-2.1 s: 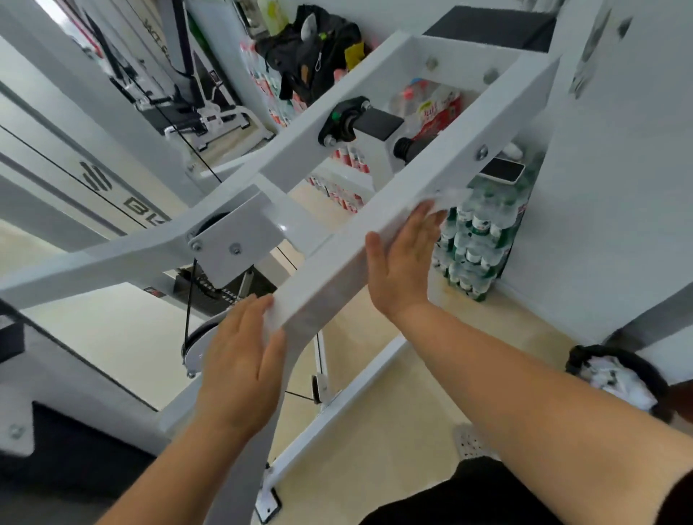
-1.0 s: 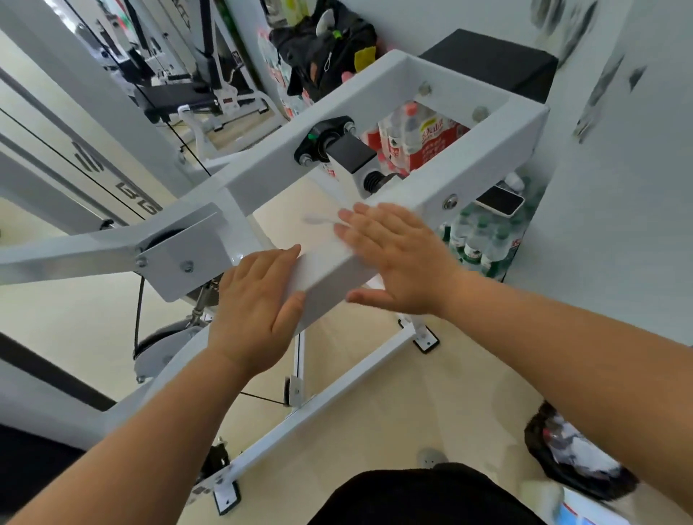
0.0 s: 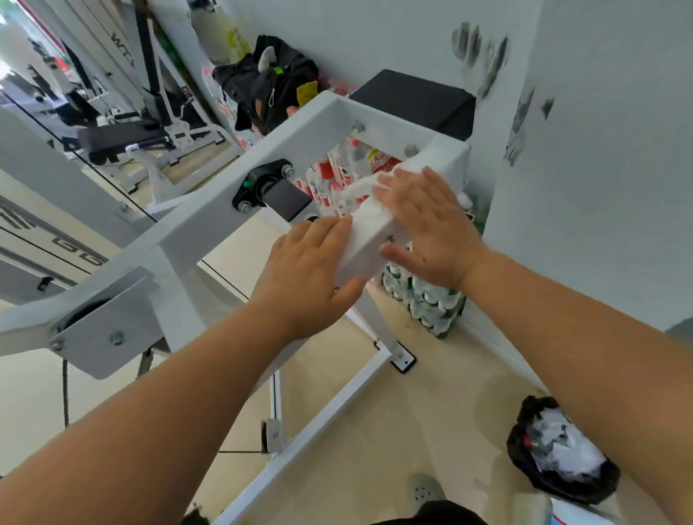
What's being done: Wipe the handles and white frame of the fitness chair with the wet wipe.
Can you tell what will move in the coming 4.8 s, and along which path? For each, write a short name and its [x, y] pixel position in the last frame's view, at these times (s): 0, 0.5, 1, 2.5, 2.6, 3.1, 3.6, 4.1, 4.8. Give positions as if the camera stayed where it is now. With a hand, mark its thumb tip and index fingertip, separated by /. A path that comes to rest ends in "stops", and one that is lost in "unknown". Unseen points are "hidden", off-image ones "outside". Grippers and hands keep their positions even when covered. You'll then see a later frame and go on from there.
white wet wipe: [374, 189] [437, 213] [464, 173] [120, 388] [131, 366] [140, 331] [112, 291] [87, 256] [111, 222]
left hand: [362, 270]/[344, 219] [347, 255]/[341, 222] [344, 256]/[341, 223] [47, 471]/[111, 404] [47, 470]/[119, 405] [52, 449]/[115, 392] [72, 374]/[80, 349] [56, 301]/[43, 287] [95, 299]/[49, 286]
right hand: [374, 239]/[380, 191] [374, 235]/[407, 213] [401, 199]/[444, 181] [113, 504]/[151, 381] [104, 459]/[159, 338] [125, 393]/[158, 298] [117, 346]/[123, 291] [81, 280]/[120, 261] [92, 260]/[133, 225]

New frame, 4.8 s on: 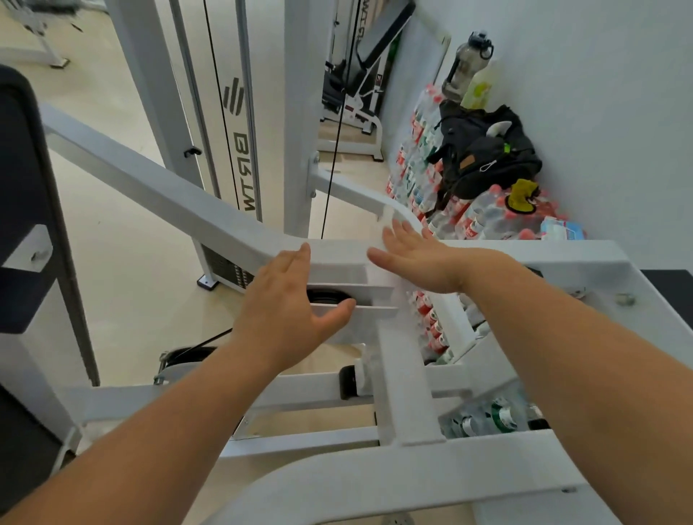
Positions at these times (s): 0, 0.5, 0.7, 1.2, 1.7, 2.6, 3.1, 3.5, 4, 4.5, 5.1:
white wet wipe: [390, 224] [395, 227] [422, 227] [442, 229] [546, 231] [622, 266] [602, 296] [601, 286] [568, 270] [447, 264] [469, 281]
left hand: [351, 295]/[305, 237] [352, 297]/[304, 236] [350, 298]/[308, 237] [383, 290]/[343, 230] [483, 295]/[474, 232] [475, 302]/[480, 241] [481, 301]/[478, 241] [474, 298]/[480, 243] [443, 274]/[458, 233] [399, 254]/[403, 250] [382, 250]/[396, 238]
right hand: [367, 254]/[384, 227] [388, 266]/[392, 236] [400, 265]/[413, 232] [408, 273]/[428, 232] [495, 246]/[518, 225] [580, 220]/[610, 265] [590, 224]/[589, 284] [585, 218]/[589, 273] [518, 225]/[554, 242] [407, 235]/[431, 259] [428, 214]/[467, 247]

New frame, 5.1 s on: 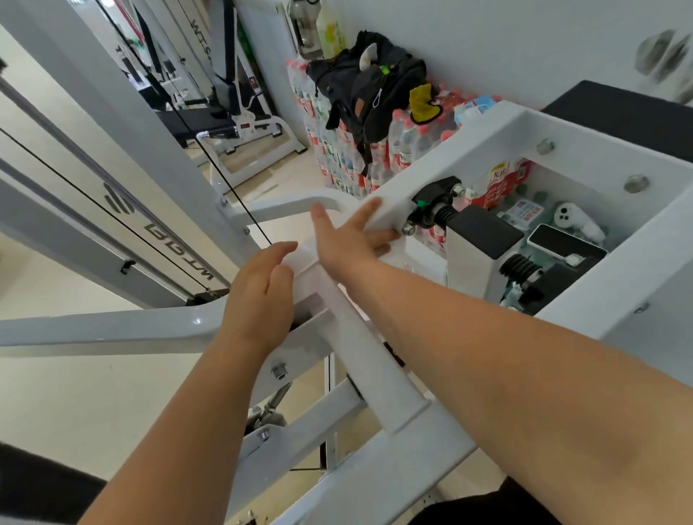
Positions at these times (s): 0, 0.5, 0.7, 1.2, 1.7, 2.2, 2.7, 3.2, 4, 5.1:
white wet wipe: [388, 233] [351, 233] [331, 226] [384, 158] [478, 214] [466, 196] [585, 115] [590, 108] [571, 101] [573, 98]
left hand: [281, 266]/[296, 242] [270, 262]/[293, 243] [276, 265]/[294, 238] [307, 269]/[305, 248] [408, 251]/[373, 207] [395, 244]/[371, 209] [498, 147]/[482, 116] [518, 158]/[500, 105] [517, 151]/[502, 103] [512, 152]/[501, 104]
right hand: [306, 203]/[370, 201] [279, 246]/[333, 229] [281, 275]/[316, 236] [362, 192]/[381, 170] [551, 282]/[472, 231] [528, 264]/[450, 214] [588, 77]/[558, 103] [584, 152]/[582, 98] [563, 135]/[567, 100] [557, 125]/[576, 86]

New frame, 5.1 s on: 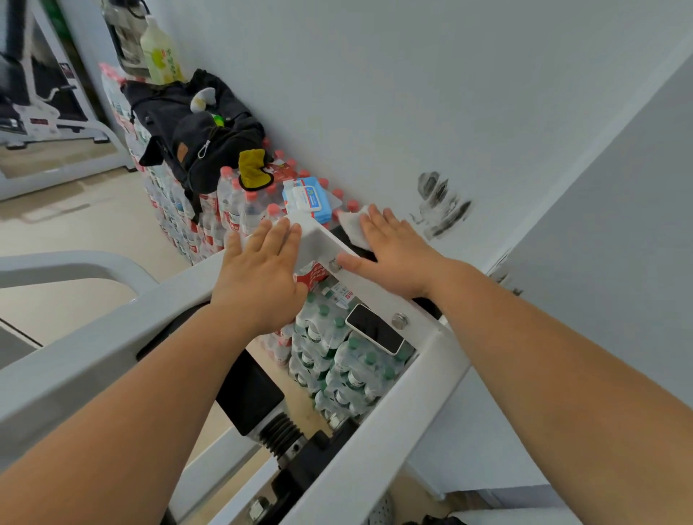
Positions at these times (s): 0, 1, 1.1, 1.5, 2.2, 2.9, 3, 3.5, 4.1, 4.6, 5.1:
white wet wipe: [356, 227] [331, 256] [319, 244] [307, 250] [379, 297] [372, 289] [349, 266] [370, 256] [394, 245] [418, 303] [407, 397]
left hand: [301, 271]/[294, 216] [270, 258]/[275, 221] [271, 258]/[278, 225] [279, 262]/[281, 234] [276, 262]/[279, 232] [278, 264]/[280, 231] [276, 262]/[280, 232] [277, 263]/[282, 231] [277, 267]/[281, 237] [378, 398]/[353, 351] outside/[336, 478]
right hand: [337, 257]/[364, 211] [335, 324]/[315, 257] [333, 315]/[309, 254] [335, 318]/[319, 267] [396, 364]/[376, 324] [385, 344]/[365, 309] [356, 337]/[345, 294] [374, 302]/[372, 247] [380, 273]/[403, 227] [426, 351]/[384, 290] [420, 507]/[382, 386]

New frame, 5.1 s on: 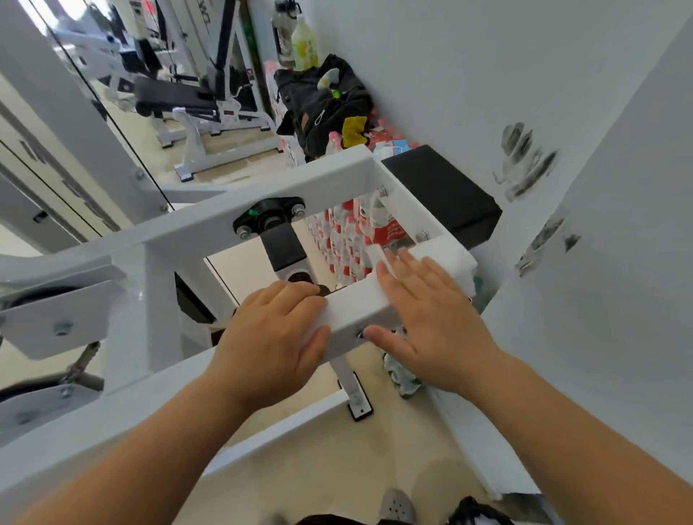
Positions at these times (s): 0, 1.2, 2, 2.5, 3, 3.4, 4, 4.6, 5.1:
white wet wipe: [383, 259] [371, 373] [345, 332] [330, 308] [335, 324] [338, 340] [345, 361] [356, 370] [361, 384]
left hand: [327, 327]/[322, 306] [317, 435]/[315, 378] [312, 342]/[304, 312] [314, 339]/[304, 307] [312, 340]/[308, 312] [318, 337]/[305, 308] [343, 362]/[361, 340] [343, 358]/[355, 330] [360, 376]/[364, 351]
right hand: [364, 320]/[375, 261] [359, 395]/[377, 357] unknown

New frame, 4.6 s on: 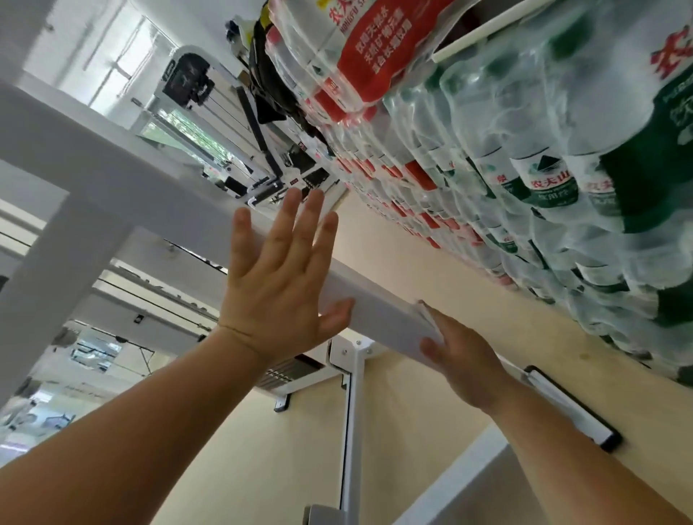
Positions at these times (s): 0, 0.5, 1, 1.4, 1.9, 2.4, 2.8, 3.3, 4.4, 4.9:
white wet wipe: [429, 320] [511, 365] [539, 381] [540, 382] [467, 368] [286, 300] outside outside outside outside
left hand: [347, 290]/[320, 206] [464, 337]/[451, 283] [456, 344]/[433, 295] [450, 346]/[427, 300] [448, 353]/[454, 322] [209, 286]/[200, 240] [100, 276]/[54, 211] [87, 285]/[59, 218] [74, 286]/[76, 231] [74, 304]/[63, 239]
right hand: [422, 338]/[413, 294] [508, 378]/[493, 346] [541, 367]/[526, 366] [543, 373]/[532, 376] [440, 366]/[442, 329] [258, 345]/[300, 241] [15, 199]/outside outside [89, 250]/[61, 152] [50, 245]/[34, 136]

